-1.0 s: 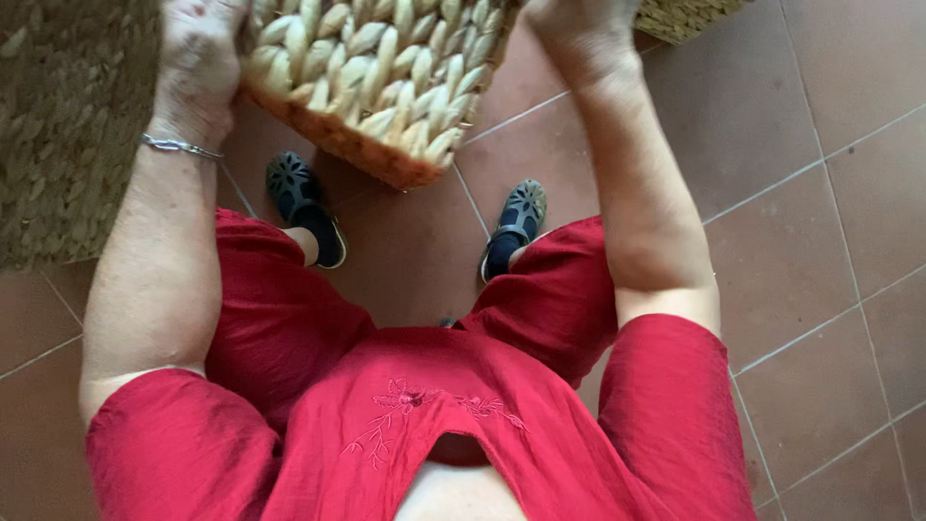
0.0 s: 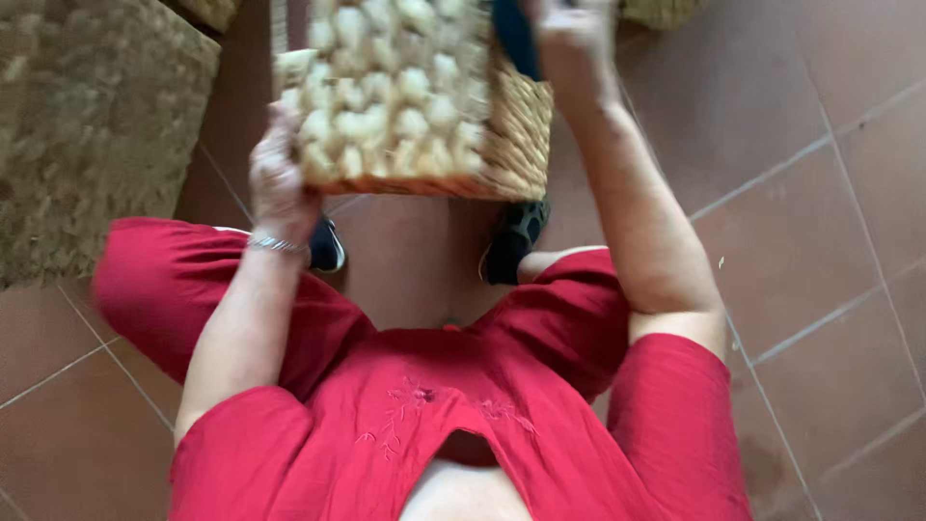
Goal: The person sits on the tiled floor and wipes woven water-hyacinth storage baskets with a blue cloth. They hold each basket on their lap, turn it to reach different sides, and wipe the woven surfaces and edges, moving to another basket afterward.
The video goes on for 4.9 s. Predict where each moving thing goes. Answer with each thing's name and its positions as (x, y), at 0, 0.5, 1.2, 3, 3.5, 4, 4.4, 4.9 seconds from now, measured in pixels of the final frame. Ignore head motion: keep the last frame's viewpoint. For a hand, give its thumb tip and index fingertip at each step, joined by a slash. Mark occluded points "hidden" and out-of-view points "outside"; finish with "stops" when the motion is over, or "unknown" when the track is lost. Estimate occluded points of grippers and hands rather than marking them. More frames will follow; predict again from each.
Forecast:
woven water-hyacinth basket: (412, 87) (357, 126) (356, 152) (393, 153) stops
blue cloth: (515, 35) (541, 119) (445, 112) (342, 96) (357, 91) (448, 79) (434, 103) (413, 85)
left hand: (272, 102)/(315, 85) (172, 148)/(202, 139) (189, 182)/(227, 165) (282, 207)/(261, 189) (286, 206)/(262, 193) (284, 204)/(263, 187) (280, 203)/(255, 185) (280, 197)/(255, 181)
right hand: outside (533, 130)/(554, 105) (467, 133)/(463, 107) (370, 100)/(358, 85) (370, 100)/(375, 99) (441, 38)/(448, 41) (443, 77)/(452, 72) (418, 105)/(436, 61)

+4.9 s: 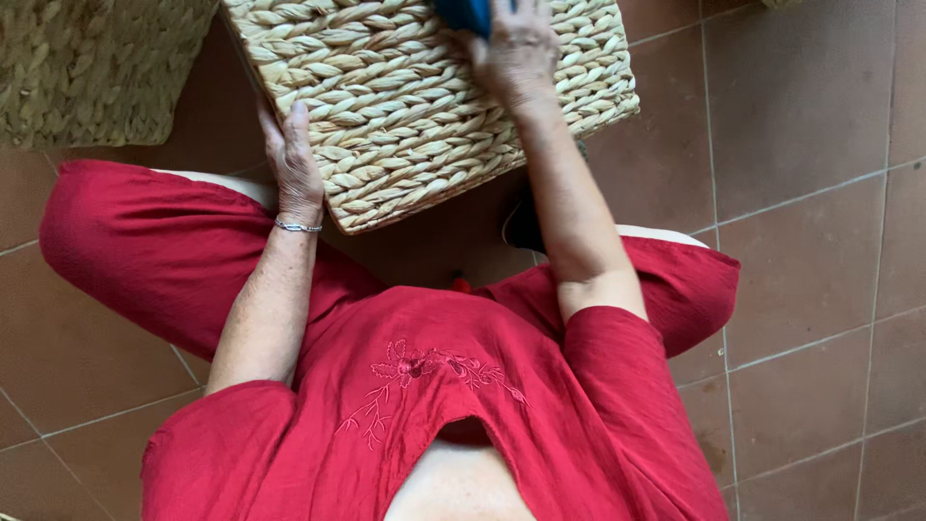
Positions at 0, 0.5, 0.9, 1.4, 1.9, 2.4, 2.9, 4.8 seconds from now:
woven water-hyacinth basket: (422, 84) (424, 107) (409, 108) (391, 105) (399, 111) (407, 104) (430, 113) (423, 116)
blue cloth: (466, 14) (419, 73) (553, 90) (399, 175) (571, 123) (553, 101) (498, 91) hidden
left hand: (295, 108)/(268, 81) (281, 109)/(273, 85) (263, 101)/(267, 77) (249, 102)/(259, 75) (253, 101)/(258, 77) (256, 98)/(258, 77) (277, 102)/(273, 76) (302, 149)/(282, 122)
right hand: (466, 39)/outside (443, 110)/(453, 96) (570, 113)/(584, 77) (441, 222)/(439, 172) (552, 149)/(577, 114) (558, 132)/(583, 95) (484, 125)/(526, 66) unknown

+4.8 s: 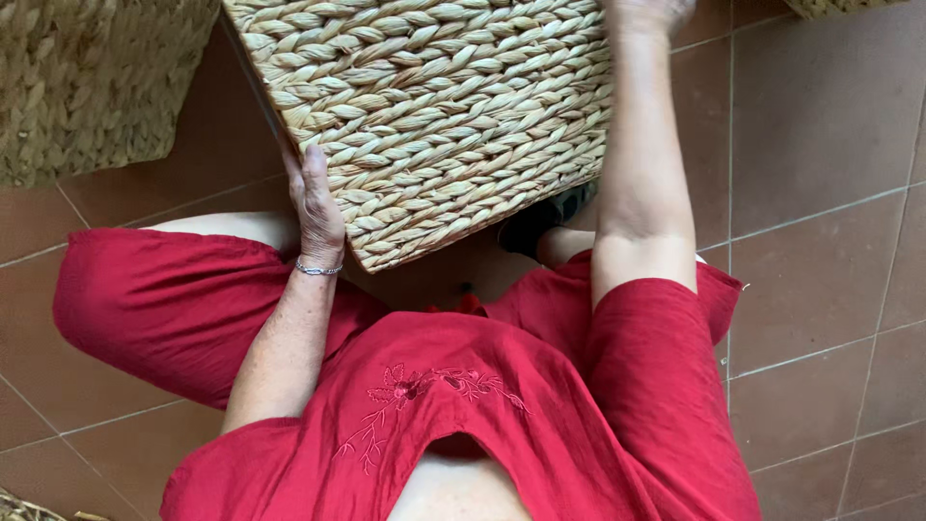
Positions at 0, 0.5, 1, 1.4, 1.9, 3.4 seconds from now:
woven water-hyacinth basket: (434, 109) (430, 102) (437, 112) (451, 109) (435, 108) (382, 113)
blue cloth: hidden (312, 100) (365, 117) (402, 128) (503, 103) (606, 101)
left hand: (310, 149)/(287, 118) (275, 152)/(279, 127) (279, 126)/(282, 99) (289, 114)/(289, 85) (274, 105)/(277, 77) (154, 10)/outside

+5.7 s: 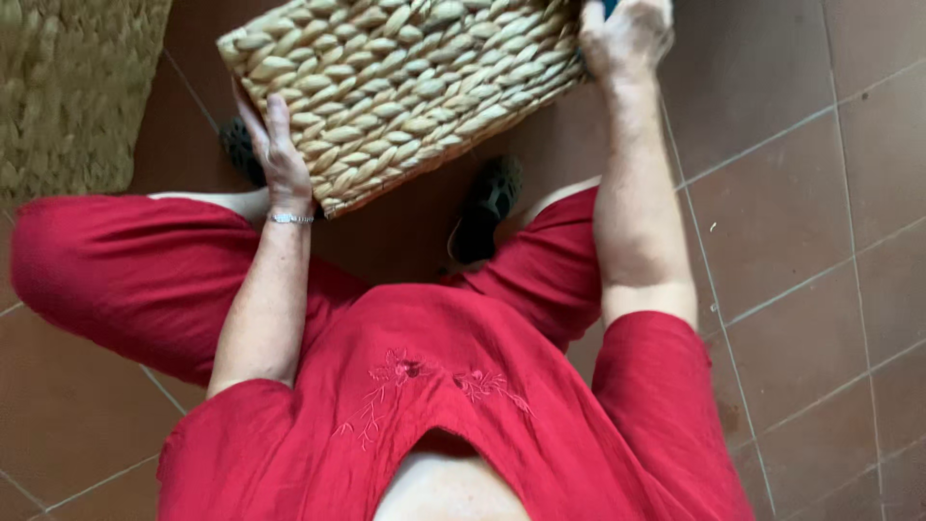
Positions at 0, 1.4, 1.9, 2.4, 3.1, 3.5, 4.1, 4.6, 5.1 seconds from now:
woven water-hyacinth basket: (412, 87) (378, 113) (365, 103) (376, 113) (385, 77) (385, 66) (379, 74) (397, 64) (396, 63)
blue cloth: hidden hidden (318, 190) (408, 92) outside (266, 63) outside (254, 105) outside
left hand: (269, 100)/(236, 72) (232, 122)/(215, 93) (223, 123)/(208, 97) (223, 119)/(244, 89) (201, 132)/(226, 107) (173, 133)/(176, 121) (188, 132)/(197, 112) (195, 130)/(221, 102) (201, 120)/(218, 91)

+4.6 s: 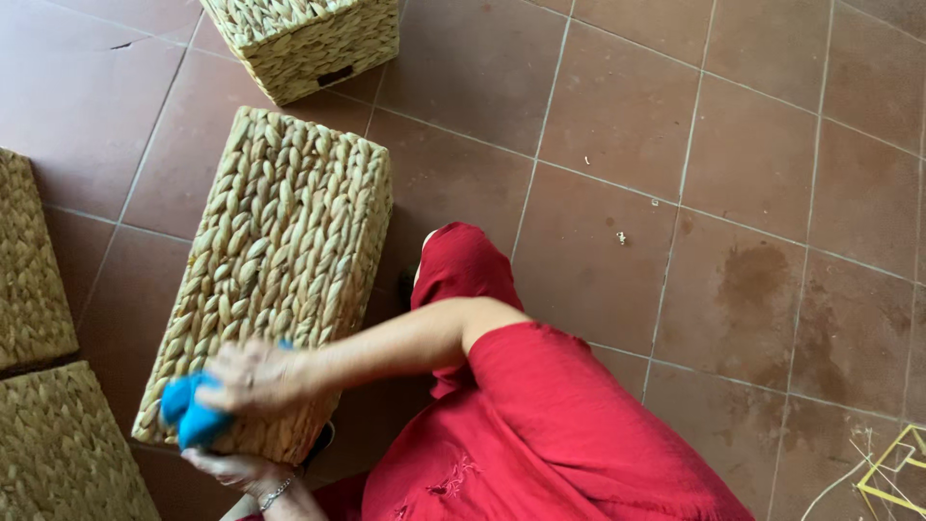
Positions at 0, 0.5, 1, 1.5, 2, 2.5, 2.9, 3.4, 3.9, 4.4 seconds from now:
woven water-hyacinth basket: (272, 282) (268, 285) (272, 279) (271, 275) (268, 275) (273, 270) (271, 274) (279, 267) stops
blue cloth: (195, 407) (228, 251) (247, 277) (226, 405) (287, 186) (247, 351) (262, 231) (269, 223) (250, 402) (290, 186)
left hand: (184, 454)/(191, 417) (179, 446)/(182, 414) (182, 439)/(192, 393) (183, 439)/(208, 390) (183, 431)/(182, 392) (186, 428)/(184, 393) (189, 425)/(186, 389) (200, 415)/(196, 390) (192, 422)/(188, 396) (193, 416)/(186, 393)
right hand: (225, 397)/(215, 386) (269, 259)/(255, 255) (285, 272)/(270, 268) (264, 389)/(249, 381) (329, 198)/(312, 184) (284, 340)/(258, 330) (304, 251)/(287, 236) (315, 234)/(282, 219) (293, 383)/(263, 375) (333, 198)/(319, 181)

